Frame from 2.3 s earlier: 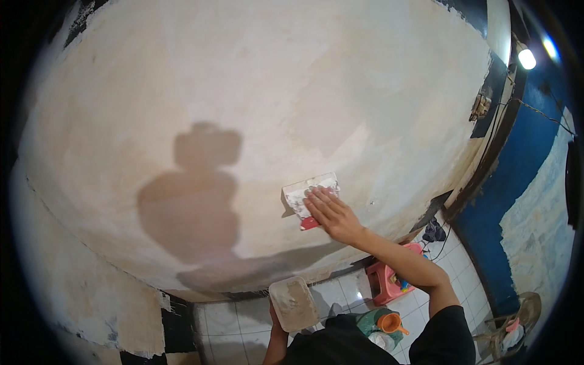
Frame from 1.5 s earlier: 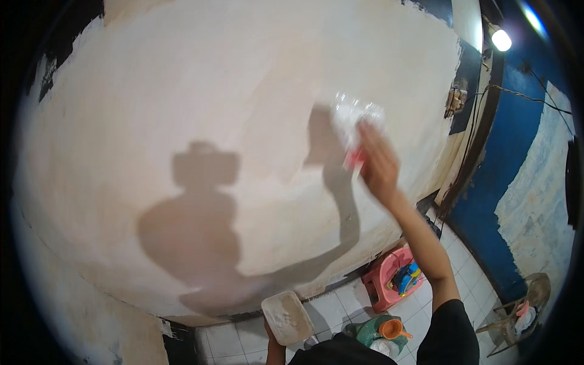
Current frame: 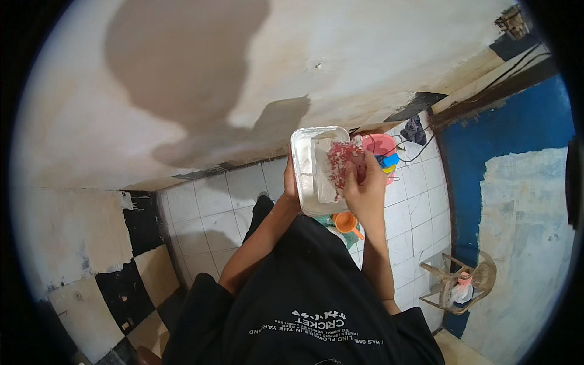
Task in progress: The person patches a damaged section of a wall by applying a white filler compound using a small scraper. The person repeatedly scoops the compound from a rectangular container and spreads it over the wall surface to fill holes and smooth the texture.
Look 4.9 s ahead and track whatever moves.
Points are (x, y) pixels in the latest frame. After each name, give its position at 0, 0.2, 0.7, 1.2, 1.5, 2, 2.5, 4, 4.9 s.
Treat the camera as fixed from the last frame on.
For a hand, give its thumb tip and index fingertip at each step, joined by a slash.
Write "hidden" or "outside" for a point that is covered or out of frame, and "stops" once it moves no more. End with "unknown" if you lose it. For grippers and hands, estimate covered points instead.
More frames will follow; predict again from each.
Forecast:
red scraper coated in white filler: (338, 166) (333, 162) (330, 165) (329, 168) (327, 171) (334, 166) (341, 165) (333, 151) (358, 138)
rectangular plastic container of white filler: (319, 171) (322, 172) (324, 172) (324, 174) (317, 177) (317, 168) (314, 170) (330, 154) (326, 153)
left hand: (288, 147)/(323, 139) (290, 148)/(325, 139) (296, 147)/(331, 142) (294, 149)/(331, 146) (287, 151)/(322, 147) (285, 142)/(321, 139) (284, 139)/(320, 140) (302, 128)/(339, 129) (301, 132)/(328, 125)
right hand: (352, 162)/(354, 159) (341, 161)/(344, 160) (339, 163)/(340, 162) (340, 165)/(339, 162) (343, 165)/(342, 161) (350, 169)/(352, 164) (360, 166)/(354, 156) (344, 148)/(340, 141) (376, 135)/(365, 129)

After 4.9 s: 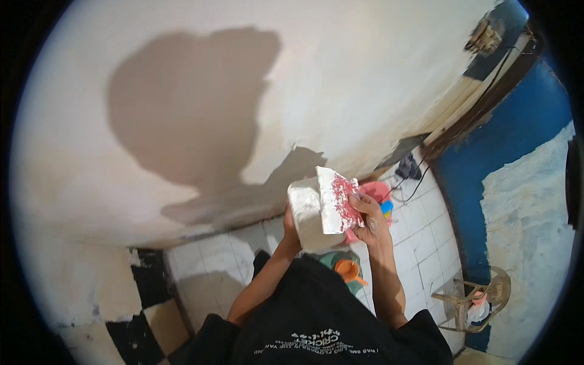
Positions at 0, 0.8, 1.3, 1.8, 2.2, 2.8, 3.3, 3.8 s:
red scraper coated in white filler: (339, 200) outside hidden (388, 109) (379, 108) (481, 13) (358, 5) outside
rectangular plastic container of white filler: (315, 214) (325, 212) (319, 221) (305, 222) (298, 229) (308, 226) (295, 218) (301, 222)
left hand: (290, 198)/(314, 189) (298, 195)/(323, 187) (294, 202)/(318, 196) (282, 206)/(306, 198) (277, 214)/(302, 207) (284, 207)/(308, 203) (271, 202)/(295, 196) (279, 204)/(304, 199)
right hand: (355, 195)/(345, 190) (387, 12)/outside unknown

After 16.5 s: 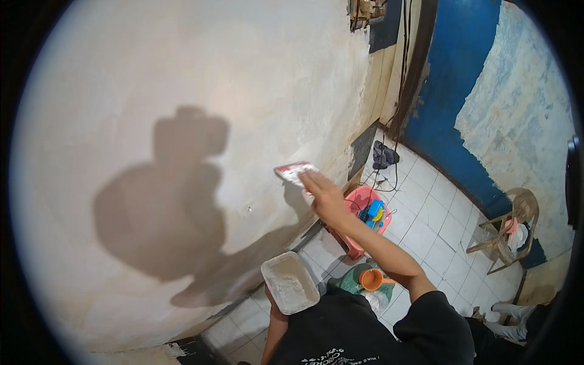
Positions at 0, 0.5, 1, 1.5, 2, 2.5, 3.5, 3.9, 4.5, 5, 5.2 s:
red scraper coated in white filler: (297, 175) (310, 168) (316, 123) (315, 257) (279, 290) (287, 294) (281, 290) (276, 289) (275, 293) (270, 299) (274, 296)
rectangular plastic container of white filler: hidden hidden (290, 282) (299, 279) (295, 286) (288, 291) (278, 301) (272, 303) (274, 295) (266, 293) (272, 301)
right hand: (316, 187)/(304, 167) (321, 189)/(314, 171) (320, 146)/(315, 131) (328, 251)/(325, 241) (285, 288)/(285, 282) (294, 288)/(290, 282) (292, 285)/(291, 281) (287, 285)/(285, 282) (291, 291)/(286, 288) (284, 301)/(283, 301) (284, 292)/(281, 292)

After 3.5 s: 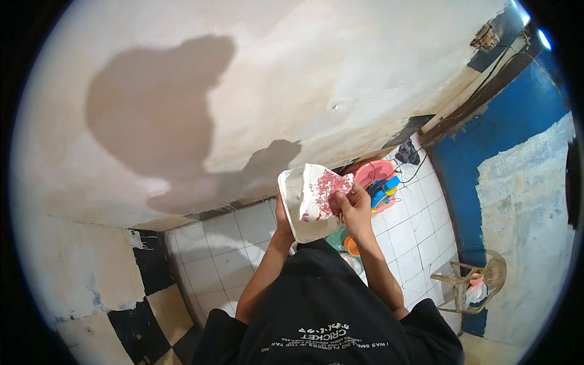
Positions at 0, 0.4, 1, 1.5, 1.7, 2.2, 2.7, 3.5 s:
red scraper coated in white filler: (323, 192) (321, 188) (324, 189) (327, 187) (333, 186) (333, 183) (350, 156) (394, 118)
rectangular plastic container of white filler: (308, 205) (305, 204) (306, 198) (306, 190) (311, 199) (311, 193) (294, 214) (301, 221)
left hand: (277, 188)/(303, 176) (276, 185)/(303, 175) (276, 179)/(302, 171) (278, 170)/(303, 163) (280, 174)/(312, 167) (276, 174)/(313, 161) (269, 196)/(294, 190) (276, 203)/(297, 196)
right hand: (338, 191)/(338, 187) (335, 187)/(335, 184) (342, 192)/(337, 188) (342, 194)/(338, 195) (349, 184)/(342, 184) (348, 182)/(342, 182) (363, 160)/(358, 156) (405, 121)/(395, 111)

